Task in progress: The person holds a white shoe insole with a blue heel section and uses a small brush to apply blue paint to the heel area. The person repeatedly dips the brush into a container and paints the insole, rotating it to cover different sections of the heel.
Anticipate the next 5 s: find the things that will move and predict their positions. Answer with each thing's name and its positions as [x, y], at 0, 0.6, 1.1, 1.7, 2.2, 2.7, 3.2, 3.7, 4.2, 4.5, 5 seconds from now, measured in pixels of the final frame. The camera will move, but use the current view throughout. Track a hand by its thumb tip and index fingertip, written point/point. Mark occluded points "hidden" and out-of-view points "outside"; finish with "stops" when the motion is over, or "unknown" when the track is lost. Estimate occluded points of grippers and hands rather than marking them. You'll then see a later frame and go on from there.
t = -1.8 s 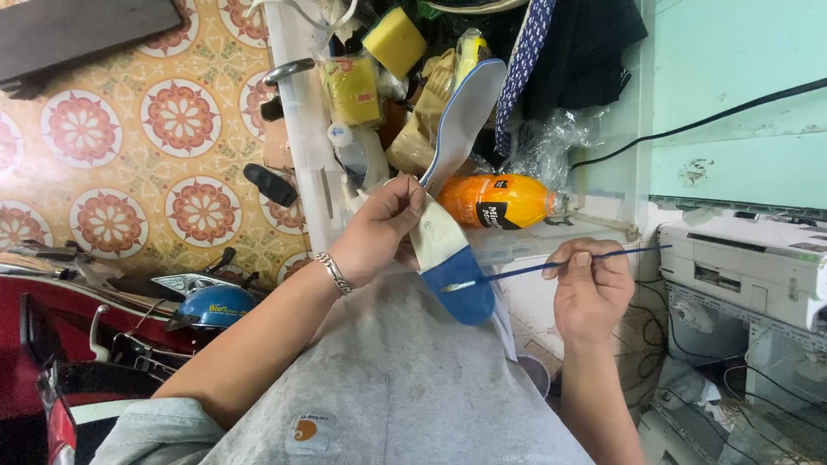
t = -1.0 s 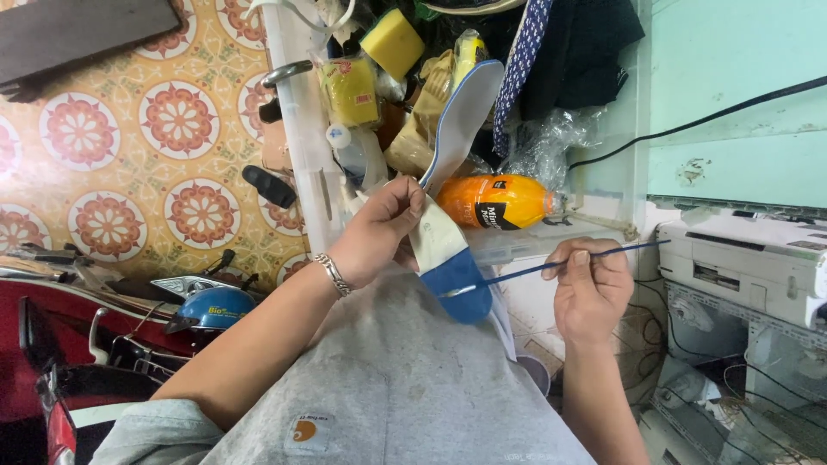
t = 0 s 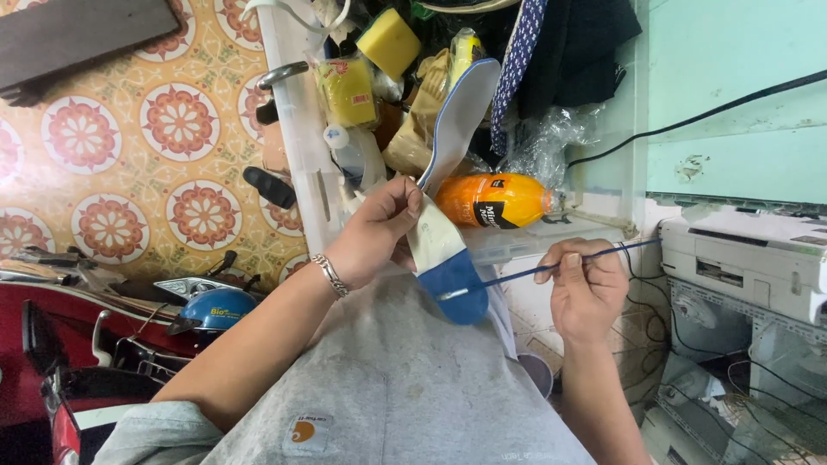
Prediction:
white and blue shoe insole: [434, 243] [434, 238] [436, 239] [431, 239] [390, 207] [405, 207] [414, 205] [404, 204] [413, 196] [421, 197] [426, 196]
thin blue paintbrush: [550, 267] [708, 257] [662, 219] [608, 205] [723, 237] [708, 244] [523, 237] [517, 231] [527, 246] [523, 244] [533, 232]
left hand: [416, 205]/[419, 213] [399, 195]/[397, 200] [404, 236]/[390, 225] [462, 293]/[443, 318] [416, 278]/[423, 256] [405, 262]/[415, 208] [409, 292]/[432, 210] [411, 294]/[424, 223] [419, 285]/[436, 238] [422, 283]/[439, 253] [424, 287]/[437, 272]
right hand: [571, 251]/[566, 251] [745, 257]/[743, 253] [631, 201]/[635, 197] [582, 198]/[588, 191] [778, 232]/[769, 238] [758, 243]/[750, 253] [561, 231]/[558, 229] [559, 222]/[553, 222] [566, 228]/[562, 230] [562, 229]/[558, 233] [576, 227]/[572, 229]

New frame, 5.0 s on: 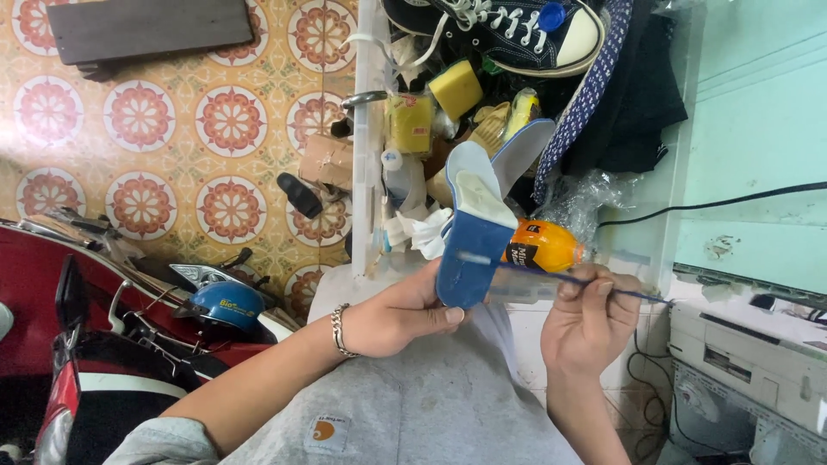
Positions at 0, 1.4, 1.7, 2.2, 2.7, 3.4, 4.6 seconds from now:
white and blue shoe insole: [479, 223] [468, 208] [464, 203] [461, 204] [461, 191] [466, 201] [495, 200]
thin blue paintbrush: [565, 278] [561, 275] [566, 286] [562, 291] [582, 302] [733, 327] [679, 281]
left hand: [463, 306]/[478, 294] [430, 252]/[461, 283] [427, 251]/[457, 278] [432, 257]/[456, 284] [452, 255]/[447, 275] [440, 253]/[452, 214] [447, 267]/[455, 229]
right hand: [608, 279]/[604, 281] [612, 273]/[603, 274] [611, 275]/[600, 279] [603, 280]/[594, 287] [641, 318]/[641, 325] [785, 341]/[779, 354] [693, 269]/[699, 270]

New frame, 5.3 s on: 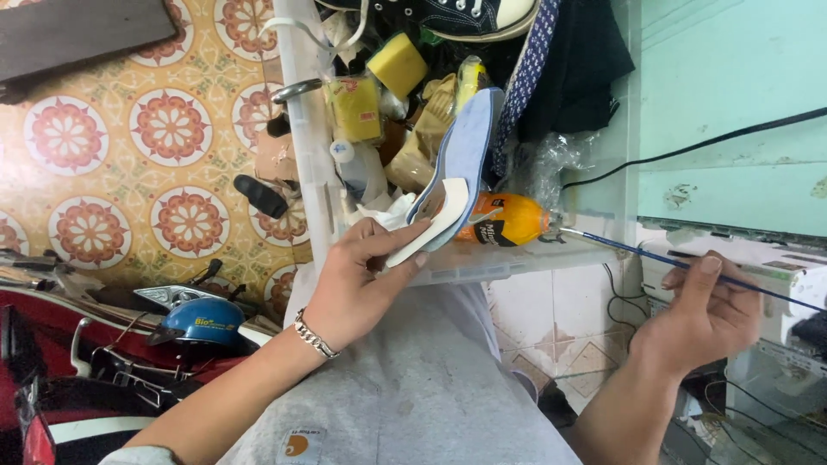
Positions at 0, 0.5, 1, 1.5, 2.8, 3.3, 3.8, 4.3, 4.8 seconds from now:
white and blue shoe insole: [459, 183] [462, 190] [462, 194] [438, 226] [437, 225] [436, 236] [450, 251] [449, 248] [458, 266]
thin blue paintbrush: [691, 267] [636, 265] [595, 237] [602, 244] [536, 367] [560, 288] [597, 220] [567, 330] [637, 277]
left hand: [419, 259]/[426, 222] [418, 264]/[428, 224] [416, 268]/[427, 227] [418, 276]/[425, 234] [432, 274]/[440, 240] [418, 278]/[435, 247] [395, 290]/[429, 276] [397, 283]/[431, 264] [384, 303]/[424, 290]
right hand: [716, 256]/[712, 263] [690, 257]/[706, 259] [604, 220]/[607, 220] [601, 230]/[606, 232] [485, 319]/[498, 315] [562, 281]/[571, 277] [612, 198]/[608, 207] [582, 324]/[588, 326] [672, 261]/[657, 270]

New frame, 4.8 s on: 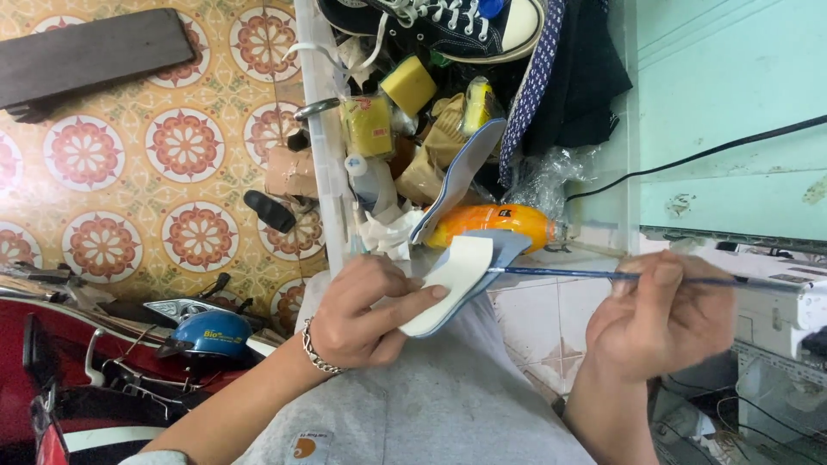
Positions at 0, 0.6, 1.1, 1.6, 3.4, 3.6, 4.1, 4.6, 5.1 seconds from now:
white and blue shoe insole: [468, 269] [450, 257] [448, 249] [416, 163] outside outside hidden hidden hidden
white and blue shoe insole: [459, 178] [459, 178] [459, 178] [459, 178] [459, 178] [459, 178] [469, 169] [452, 183] [480, 207]
thin blue paintbrush: [640, 276] [560, 359] [571, 351] [702, 321] [677, 290] [669, 288] [683, 283] [696, 313] [552, 262]
left hand: [399, 301]/[437, 289] [409, 290]/[438, 270] [396, 280]/[434, 263] [363, 174]/[359, 139] outside [276, 51]/[256, 24] [433, 250]/[465, 202] [429, 226]/[438, 165] [443, 240]/[470, 255]
right hand: [672, 259]/[659, 269] [582, 371]/[588, 369] [626, 356]/[650, 362] [750, 324]/[711, 335] [710, 283]/[687, 304] [711, 286]/[683, 311] [721, 279]/[712, 295] [759, 341]/[753, 304] [541, 252]/[503, 223]

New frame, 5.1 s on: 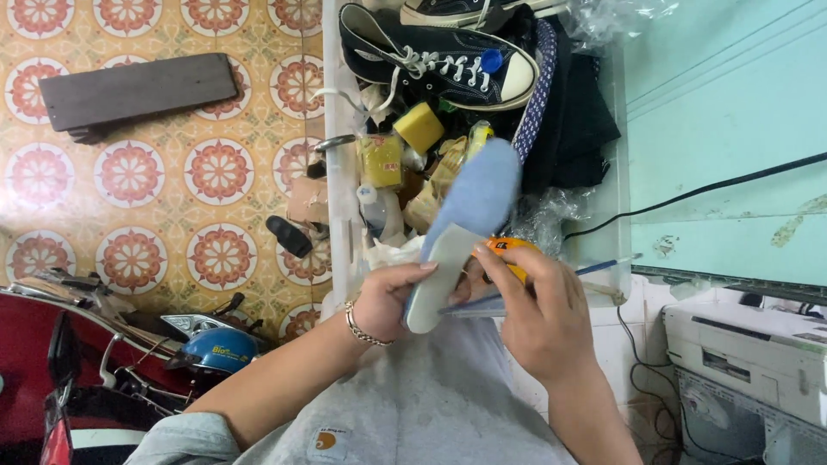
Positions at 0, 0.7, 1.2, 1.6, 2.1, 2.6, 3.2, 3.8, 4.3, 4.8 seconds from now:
white and blue shoe insole: [461, 230] [468, 249] [428, 249] [412, 251] [415, 259] [419, 264] [444, 293] [439, 285] [443, 288] [450, 286]
thin blue paintbrush: [530, 287] [505, 312] [492, 348] [470, 347] [472, 334] [502, 323] [733, 396] [670, 305] [577, 266] [703, 312]
left hand: [432, 261]/[458, 278] [439, 266]/[474, 273] [416, 248]/[446, 249] [397, 241]/[430, 227] [431, 347]/[416, 224] [433, 293]/[423, 295] [462, 319]/[459, 311] [465, 292]/[433, 302] [455, 280]/[444, 287] [472, 289]/[436, 298]
right hand: [521, 277]/[485, 248] [464, 281]/[455, 287] [421, 325]/[449, 306] [409, 347]/[419, 317] [447, 302]/[453, 297] [464, 314]/[477, 296] [763, 412]/[768, 368] [689, 301]/[689, 284] [567, 259]/[578, 254] [731, 306]/[731, 310]

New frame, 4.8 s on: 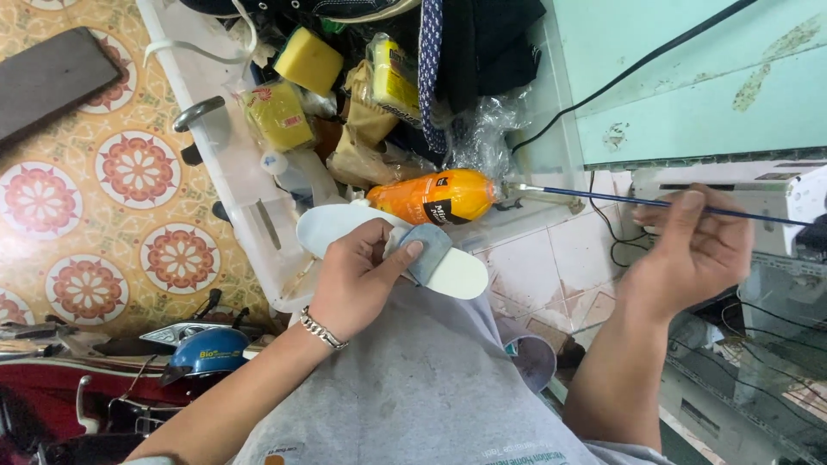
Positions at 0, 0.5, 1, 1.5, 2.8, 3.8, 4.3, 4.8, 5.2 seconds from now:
thin blue paintbrush: [665, 204] [646, 221] [572, 260] [565, 273] [581, 249] [547, 256] [548, 260] [558, 252] [555, 262]
left hand: [415, 245]/[378, 267] [416, 239]/[378, 262] [414, 240]/[386, 259] [417, 241]/[382, 263] [418, 242]/[409, 254] [415, 243]/[406, 254] stops
right hand: [694, 190]/[695, 194] [688, 214]/[690, 223] [612, 249]/[614, 255] [601, 259]/[604, 262] [613, 236]/[613, 245] [581, 233]/[581, 241] [594, 237]/[592, 243] [601, 239]/[599, 233] [590, 247]/[595, 221]

